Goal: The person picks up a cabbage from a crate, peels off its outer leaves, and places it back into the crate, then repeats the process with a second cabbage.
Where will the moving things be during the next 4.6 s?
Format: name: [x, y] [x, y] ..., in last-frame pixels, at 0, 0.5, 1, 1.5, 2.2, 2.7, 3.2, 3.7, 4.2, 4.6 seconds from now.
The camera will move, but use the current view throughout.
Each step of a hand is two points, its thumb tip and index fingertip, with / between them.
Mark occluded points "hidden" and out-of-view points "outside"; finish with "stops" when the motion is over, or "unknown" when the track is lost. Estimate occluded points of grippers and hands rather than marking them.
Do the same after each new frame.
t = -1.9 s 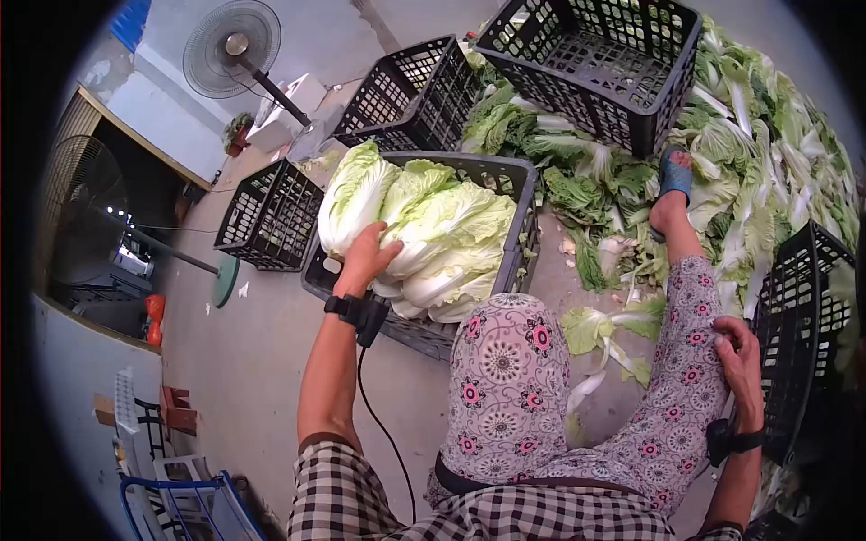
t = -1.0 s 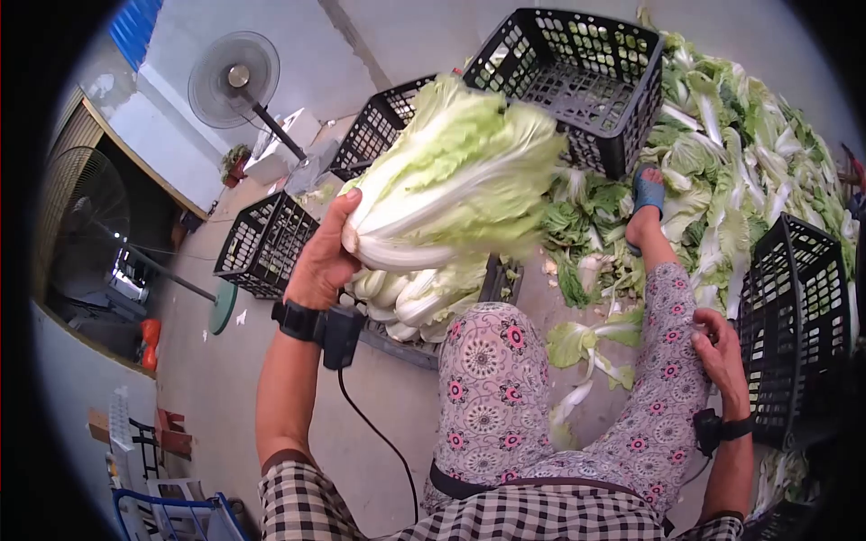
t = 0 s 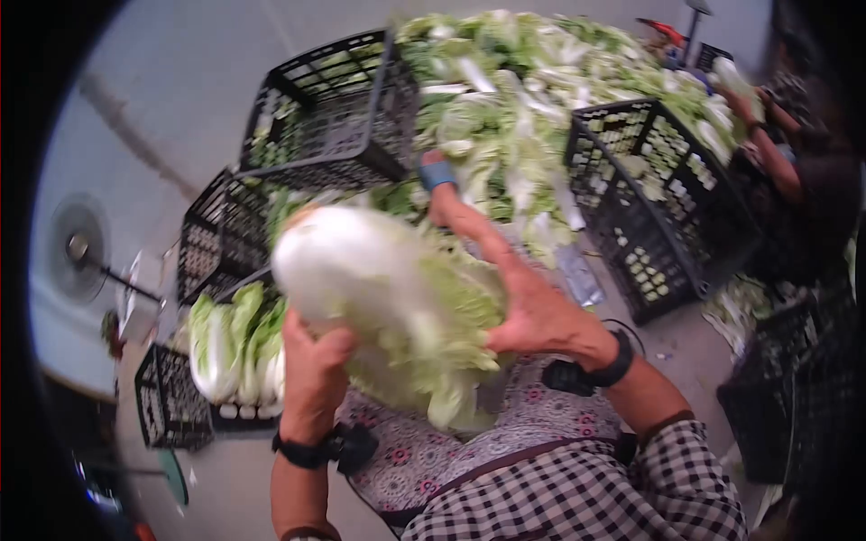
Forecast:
napa cabbage, pale green leaves: [390, 308] [667, 206] [723, 198] [715, 75] stops
large plump napa cabbage: [214, 346] [214, 346] [214, 346] [214, 346] [215, 349] [216, 342] [328, 249] [441, 320] [394, 304] [481, 316]
left hand: [351, 332]/[335, 277] [402, 349]/[405, 307] [363, 338]/[370, 317] [319, 338]/[331, 319] [202, 374]/[200, 388] [205, 367]/[193, 371] [239, 322]/[229, 254] [311, 242]/[305, 202] [350, 367]/[367, 336] [370, 375]/[367, 300]
right hand: [464, 327]/[462, 219] [649, 230]/[649, 171] [725, 194]/[735, 193] [688, 198]/[686, 190] [495, 285]/[498, 266] [510, 280]/[506, 264] [442, 232]/[473, 108] [486, 296]/[453, 284] [489, 311]/[446, 241] [467, 424]/[442, 326]

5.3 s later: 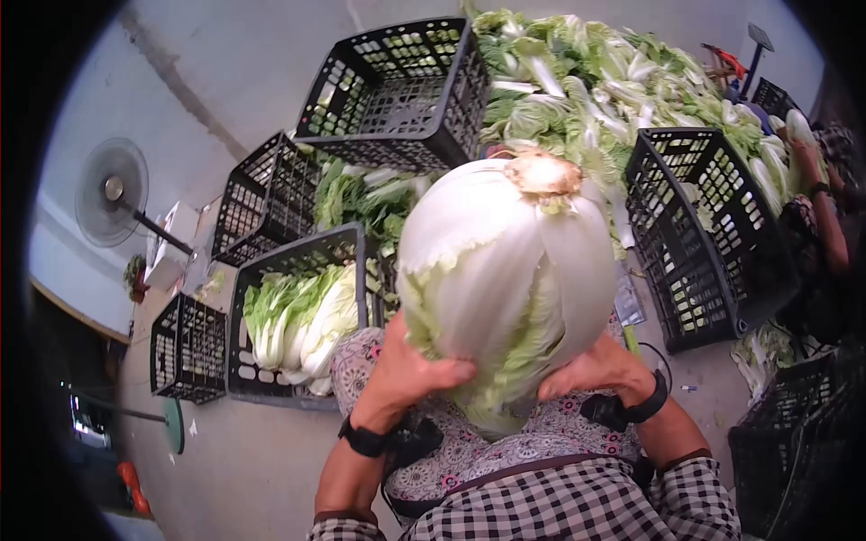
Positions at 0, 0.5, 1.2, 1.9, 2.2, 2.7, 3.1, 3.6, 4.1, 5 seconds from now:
large plump napa cabbage: [506, 284] [491, 269] [744, 191] [748, 251] [744, 256] [723, 252] hidden hidden hidden hidden
slender green-leafed napa cabbage: [279, 318] [279, 318] [279, 318] [279, 318] [279, 318] [279, 318] [279, 318] [270, 315] [236, 247] [511, 287]
left hand: [478, 368]/[457, 297] [430, 341]/[454, 314] [432, 334]/[446, 302] [427, 329]/[441, 304] [428, 327]/[442, 304] [331, 315]/[348, 290] [240, 329]/[239, 323] [283, 349]/[260, 342] [224, 298]/[233, 291] [460, 327]/[439, 245]
right hand: [542, 405]/[522, 311] [558, 411]/[527, 300] [774, 221]/[753, 200] [768, 251]/[753, 242] [765, 252]/[750, 242] [737, 242]/[727, 238] [729, 218]/[724, 209] [589, 277]/[590, 263] [583, 281]/[582, 262] [525, 325]/[521, 263]

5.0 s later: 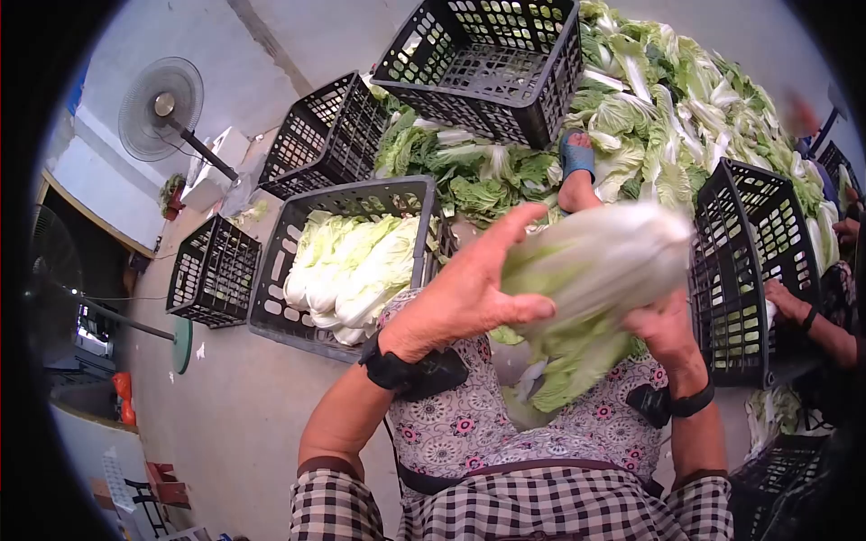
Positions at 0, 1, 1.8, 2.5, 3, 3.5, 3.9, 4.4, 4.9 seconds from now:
slender green-leafed napa cabbage: [595, 281] [562, 303] [543, 307] [546, 293] [545, 304] [544, 300] [543, 301] [538, 290] [805, 276]
left hand: [552, 312]/[545, 220] [540, 315]/[532, 254] [527, 337]/[530, 243] [526, 318]/[520, 241] [528, 330]/[524, 250] [528, 323]/[524, 247] [524, 323]/[520, 253] [525, 297]/[518, 240] [452, 262]/[457, 225]
right hand: [610, 324]/[616, 260] [593, 324]/[597, 275] [564, 385]/[565, 276] [573, 362]/[585, 269] [566, 373]/[566, 295] [570, 367]/[568, 295] [569, 357]/[575, 289] [558, 357]/[580, 269] [842, 308]/[853, 287]

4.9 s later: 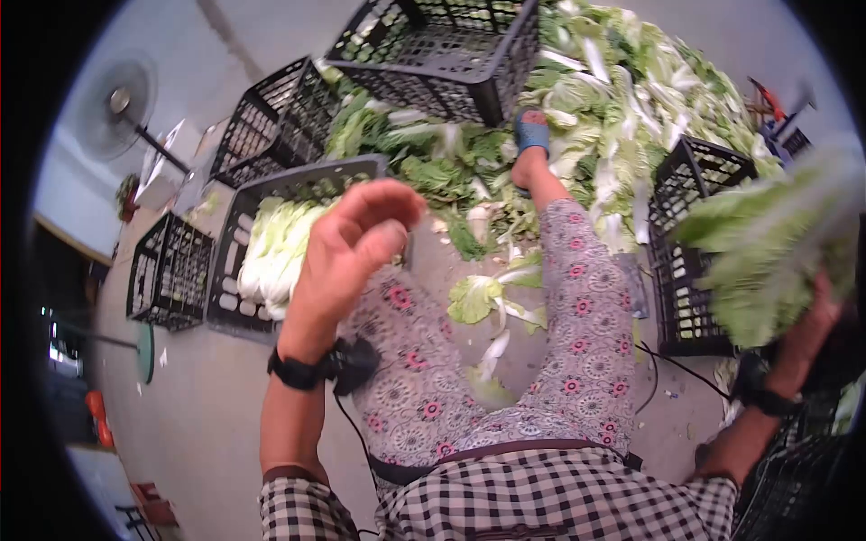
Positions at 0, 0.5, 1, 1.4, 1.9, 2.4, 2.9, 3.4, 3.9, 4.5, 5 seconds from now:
slender green-leafed napa cabbage: [771, 246] [785, 345] [779, 328] [772, 310] hidden hidden hidden hidden hidden hidden hidden
pale yellow-white napa cabbage: [331, 257] [331, 257] [331, 257] [331, 257] [331, 257] [325, 250] [312, 236] [274, 187] [601, 322] [623, 256] [597, 267]
left hand: [406, 230]/[410, 194] [289, 268]/[278, 257] [311, 296]/[297, 273] [302, 285]/[296, 281] [293, 285]/[294, 286] [304, 284]/[299, 300] [294, 267]/[266, 259] [246, 190]/[197, 106] [593, 361]/[638, 208] [567, 392]/[523, 227] [584, 334]/[522, 216]
right hand: [814, 276]/[824, 257] [797, 345]/[798, 343] [791, 335]/[799, 325] [787, 315]/[797, 298] [749, 260]/[758, 253] [713, 254]/[714, 240] [646, 262]/[644, 242] [676, 234]/[689, 189] [663, 283]/[588, 228] [680, 286]/[645, 207] [605, 316]/[585, 243]

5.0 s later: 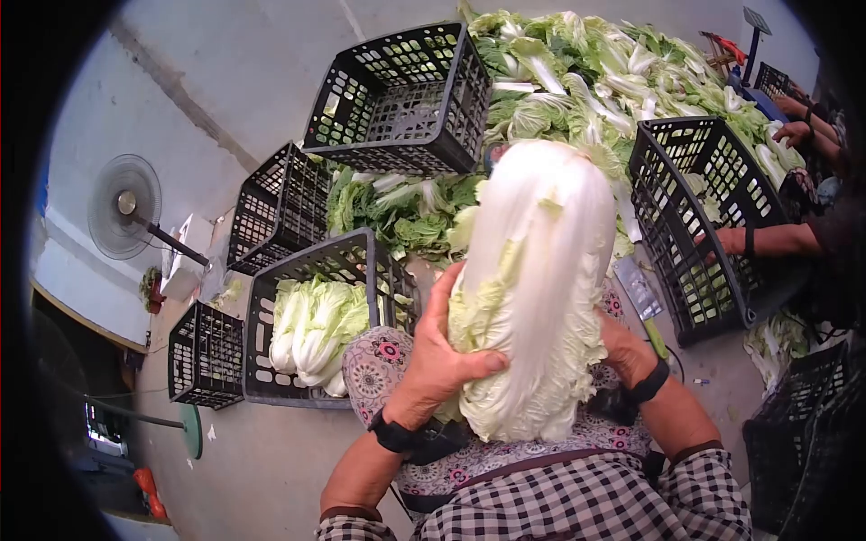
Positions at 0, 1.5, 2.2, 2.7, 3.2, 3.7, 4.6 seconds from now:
pale yellow-white napa cabbage: [534, 291] [723, 242] hidden hidden hidden hidden hidden
white napa cabbage, frilly leaves: [325, 329] [325, 329] [325, 329] [315, 327] [321, 319] [313, 305] [525, 212]
left hand: [512, 355]/[462, 263] [445, 316]/[450, 276] [295, 331]/[289, 325] [312, 355]/[290, 351] [330, 341]/[319, 340] [293, 323]/[277, 301] [468, 265]/[426, 154]
right hand: [550, 333]/[535, 269] [731, 275]/[733, 258] [587, 283]/[580, 264] [544, 298]/[545, 275] [562, 294]/[558, 273] [570, 308]/[565, 274] [504, 265]/[514, 203]

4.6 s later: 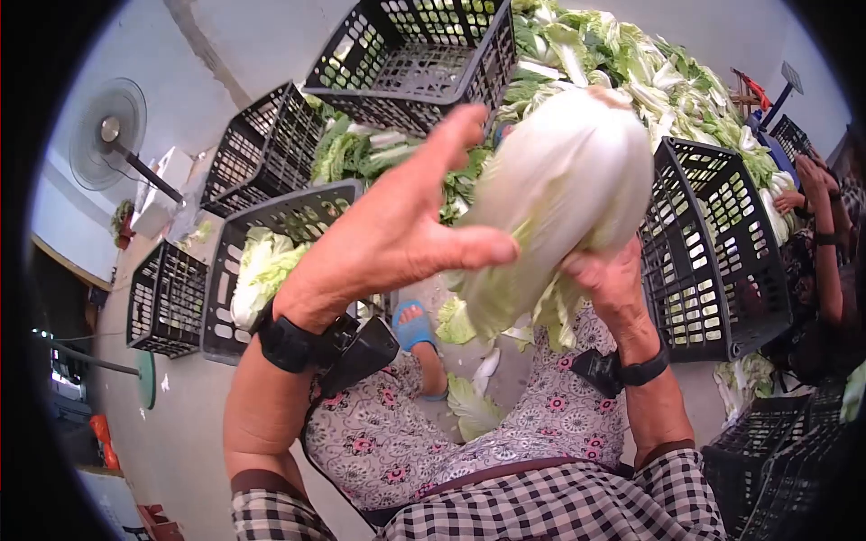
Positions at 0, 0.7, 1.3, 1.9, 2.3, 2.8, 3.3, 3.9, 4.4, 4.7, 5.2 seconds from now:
white napa cabbage, frilly leaves: [558, 203] [464, 195] [737, 206] [752, 257] [728, 280] hidden hidden hidden hidden hidden hidden
left hand: [522, 260]/[476, 110] [447, 202]/[439, 143] [449, 266]/[468, 203] [466, 289]/[472, 232] [464, 291]/[472, 236] [461, 297]/[470, 236] [457, 301]/[465, 233] [433, 253]/[440, 197] [278, 224]/[284, 212] [295, 264]/[288, 258] [326, 302]/[313, 289]
right hand: [548, 263]/[558, 191] [475, 301]/[502, 200] [744, 237]/[758, 212] [758, 254]/[774, 243] [725, 263]/[740, 247] [761, 233]/[762, 222] [595, 305]/[593, 280] [589, 309]/[588, 276] [588, 307]/[589, 274] [581, 292]/[584, 264] [578, 281]/[582, 259]

